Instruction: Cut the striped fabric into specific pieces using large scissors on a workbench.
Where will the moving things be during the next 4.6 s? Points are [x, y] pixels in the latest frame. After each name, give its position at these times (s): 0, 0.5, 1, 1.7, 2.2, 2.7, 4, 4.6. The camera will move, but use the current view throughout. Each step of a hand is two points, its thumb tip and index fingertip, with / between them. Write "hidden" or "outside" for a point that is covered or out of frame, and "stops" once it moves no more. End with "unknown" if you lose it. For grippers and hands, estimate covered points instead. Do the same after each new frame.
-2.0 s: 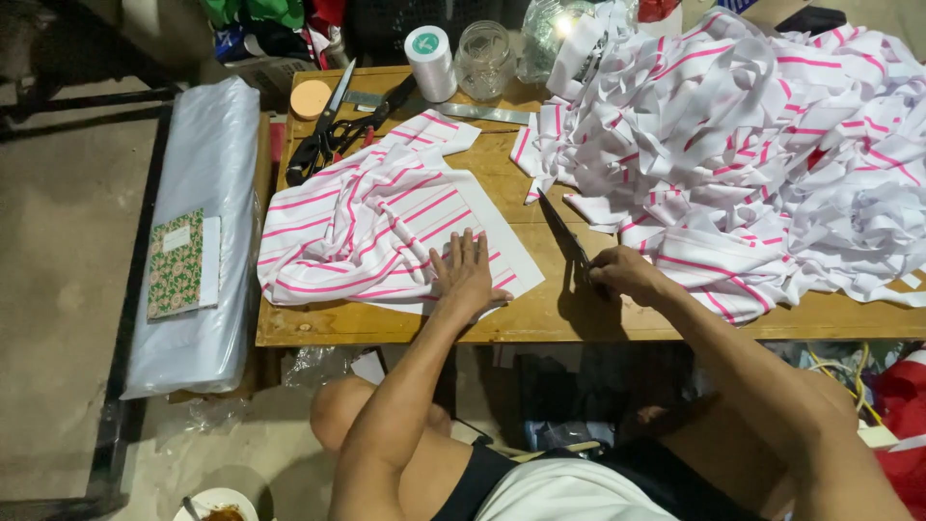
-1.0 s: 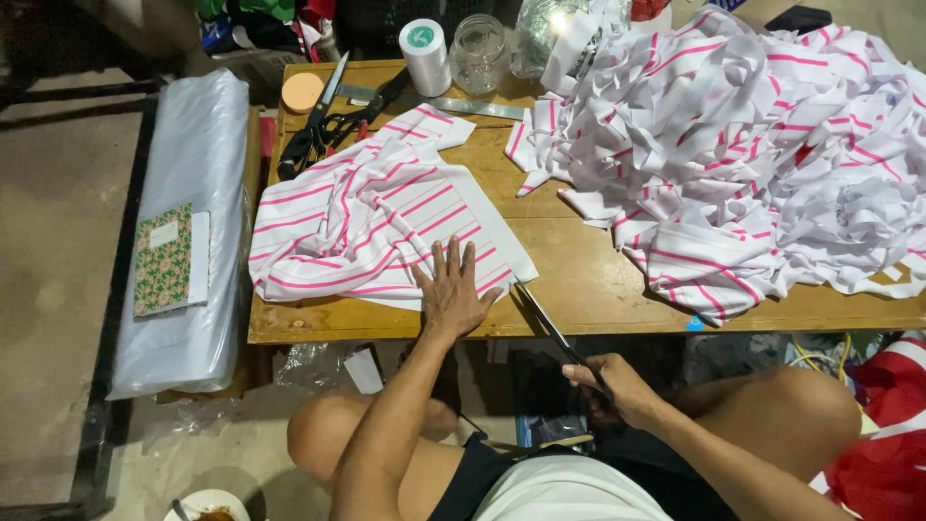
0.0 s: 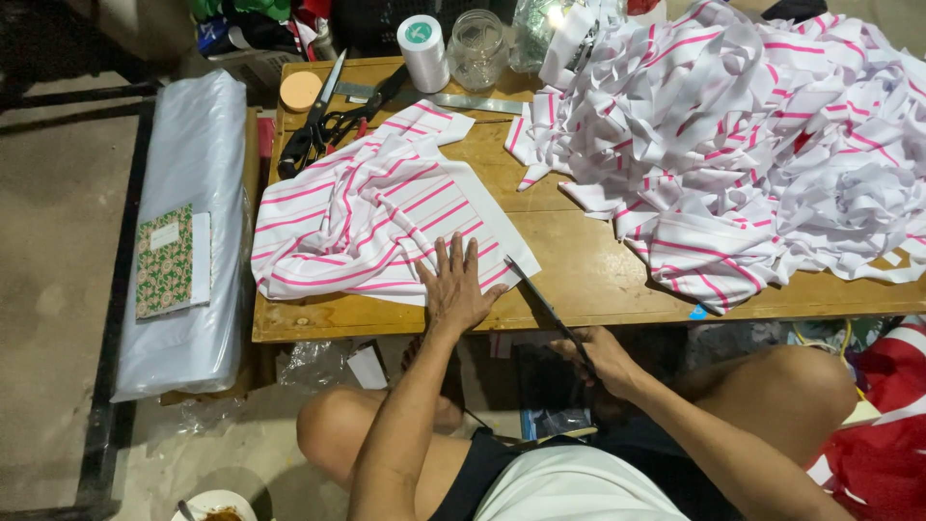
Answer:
large black tailor scissors: [558, 321] [550, 310] [539, 301] [519, 274] [508, 262] [501, 250] [532, 294] [551, 329]
white fabric piece with pink stripes: [382, 217] [383, 216] [382, 216] [382, 218] [379, 218] [377, 218] [392, 237] [400, 246]
left hand: [506, 283]/[472, 242] [507, 287]/[474, 242] [510, 290]/[476, 243] [512, 293]/[481, 244] [499, 297]/[481, 246] [483, 305]/[484, 249] [515, 329]/[499, 303] [496, 294]/[457, 251]
right hand: [547, 341]/[565, 356] [535, 328]/[556, 343] [523, 320]/[544, 334] [508, 291]/[527, 309] [496, 273]/[517, 293] [495, 271]/[507, 286] [529, 320]/[543, 331] [542, 353]/[561, 365]

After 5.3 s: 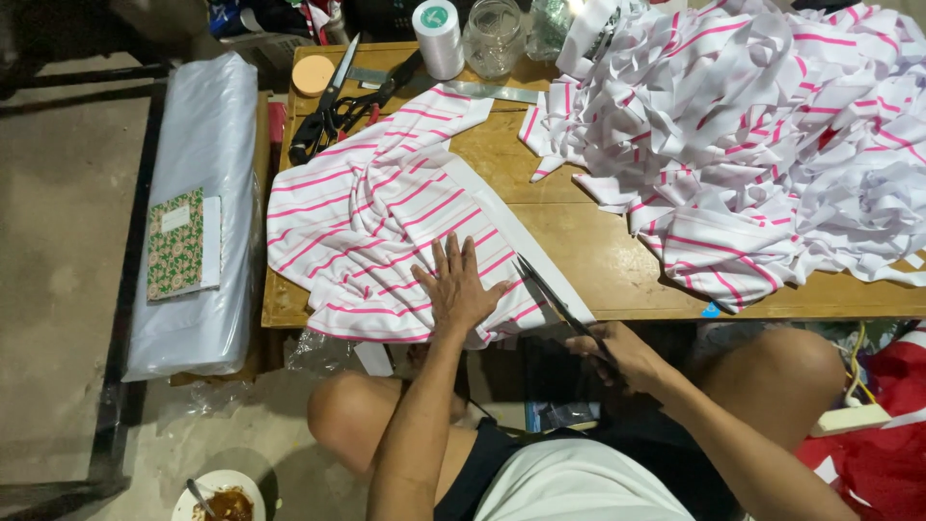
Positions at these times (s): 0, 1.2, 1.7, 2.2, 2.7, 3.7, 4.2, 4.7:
large black tailor scissors: [569, 317] [539, 289] [531, 281] [524, 271] [520, 264] [508, 253] [500, 241] [492, 232]
left hand: [509, 284]/[468, 241] [510, 288]/[470, 245] [512, 290]/[479, 245] [510, 291]/[479, 248] [508, 293]/[479, 250] [494, 301]/[482, 259] [499, 298]/[483, 260] [501, 298]/[482, 273]
right hand: [564, 341]/[585, 357] [523, 312]/[547, 328] [522, 305]/[545, 319] [522, 292]/[533, 306] [513, 284]/[533, 299] [499, 273]/[517, 285] [494, 263]/[512, 275] [486, 250]/[505, 264]

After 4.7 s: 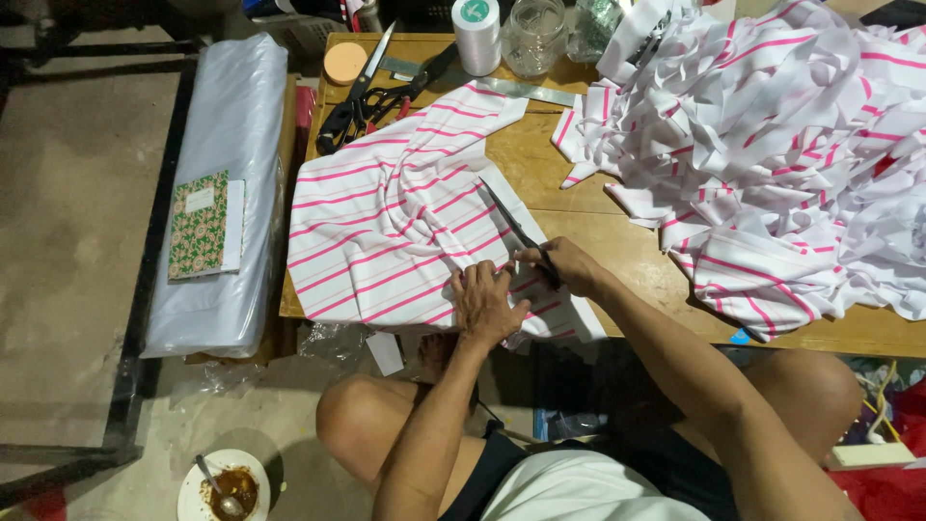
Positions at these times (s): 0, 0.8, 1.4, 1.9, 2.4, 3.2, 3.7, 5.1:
large black tailor scissors: [522, 237] [510, 219] [572, 272] [613, 319] [602, 302] [599, 282] [603, 299] [578, 250]
white fabric piece with pink stripes: [425, 223] [423, 224] [446, 231] [473, 247] stops
left hand: [526, 305]/[509, 278] [533, 301]/[509, 278] [574, 334]/[562, 304] [547, 275]/[522, 227] [548, 283]/[520, 233] stops
right hand: [515, 255]/[533, 270] [502, 235]/[517, 249] [569, 293]/[585, 308] [601, 339]/[614, 351] [588, 323]/[605, 340] [582, 294]/[597, 312] [591, 317]/[606, 335] [565, 264]/[580, 282]

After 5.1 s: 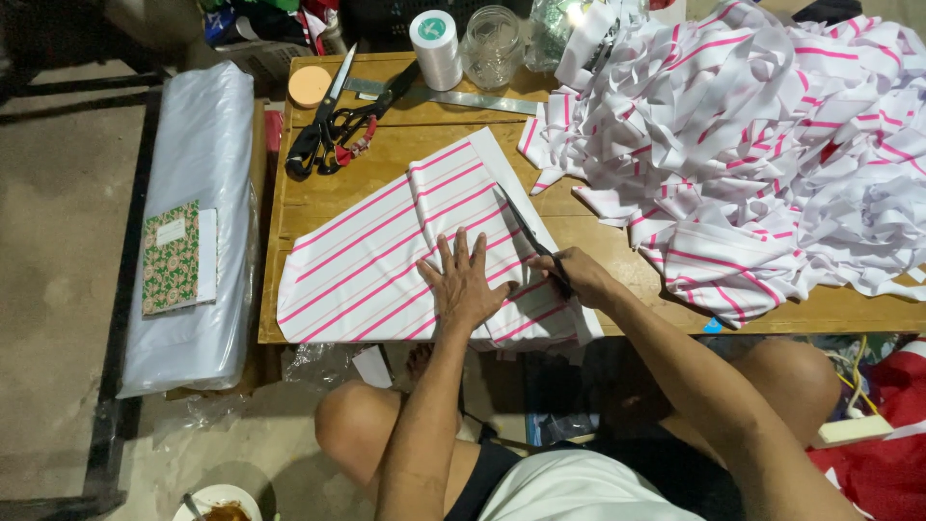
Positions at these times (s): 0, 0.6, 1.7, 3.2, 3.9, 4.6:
large black tailor scissors: [538, 247] [524, 225] [508, 191] [551, 196] [585, 242] [595, 262]
white fabric piece with pink stripes: [431, 253] [430, 254] [429, 254] [422, 261] [425, 283] [423, 285]
long white fabric strip: hidden hidden hidden [534, 236] [534, 236] [576, 216]
left hand: [512, 287]/[481, 238] [512, 287]/[481, 238] [514, 286]/[481, 238] [508, 282]/[475, 239] [474, 266]/[466, 267] [473, 266]/[466, 267]
right hand: [526, 262]/[544, 278] [515, 242]/[533, 260] [501, 212]/[515, 227] [561, 227]/[561, 231] [580, 301]/[583, 279] [616, 159]/[626, 155]

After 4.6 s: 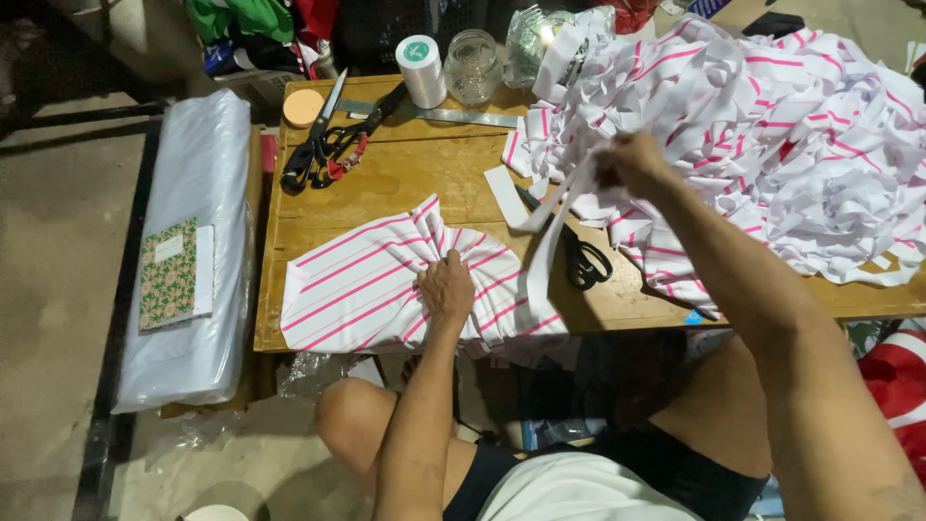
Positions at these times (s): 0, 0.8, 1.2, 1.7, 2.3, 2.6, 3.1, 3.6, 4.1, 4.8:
white fabric piece with pink stripes: [420, 284] [406, 279] [436, 273] [451, 277] [396, 289] [372, 248] [395, 253] [403, 262] [409, 262] [405, 253]
left hand: [466, 265]/[459, 265] [460, 259]/[452, 255] [506, 286]/[492, 255] [393, 286]/[340, 277] [336, 185]/[333, 180] [352, 155]/[324, 129] [402, 230]/[375, 207] [448, 195]/[425, 171] [466, 212]/[442, 176] [517, 288]/[489, 247]
right hand: [592, 160]/[601, 156] [525, 348]/[503, 311] [522, 290]/[518, 278] [530, 274]/[525, 269] [498, 341]/[492, 298] [502, 332]/[498, 292] [519, 321]/[511, 290] [515, 354]/[513, 316] [531, 331]/[527, 316] [582, 300]/[595, 282]

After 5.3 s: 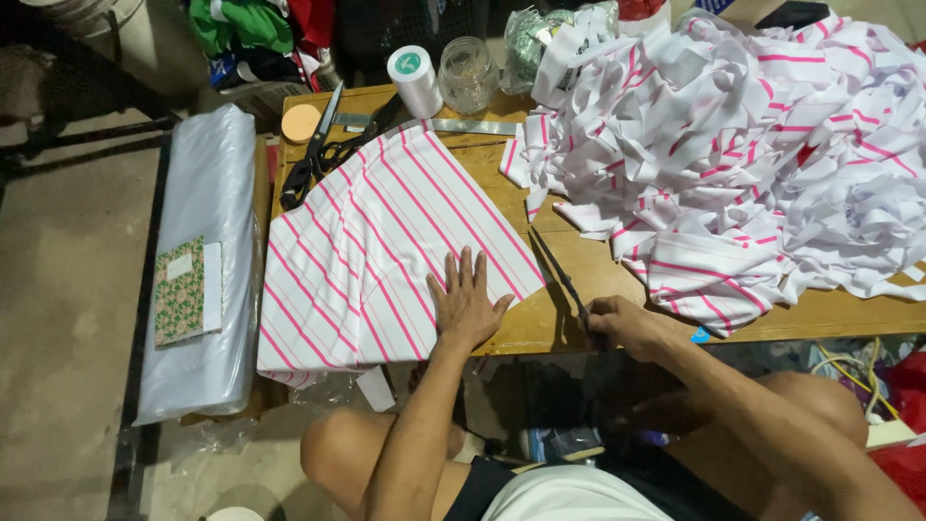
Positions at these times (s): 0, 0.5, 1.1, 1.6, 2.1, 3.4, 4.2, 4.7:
large black tailor scissors: [573, 297] [579, 379] [555, 355] [553, 355] [538, 344] [516, 318] [500, 291] [490, 280]
left hand: [513, 294]/[482, 255] [510, 299]/[478, 257] [511, 299]/[480, 258] [515, 303]/[483, 261] [517, 305]/[484, 263] [520, 311]/[486, 264] [514, 319]/[491, 269] [497, 329]/[491, 271]
right hand: [581, 326]/[578, 327] [582, 402]/[617, 413] [558, 373]/[585, 383] [564, 380]/[586, 391] [552, 362]/[568, 373] [531, 333]/[548, 344] [515, 306]/[529, 317] [505, 293]/[518, 305]

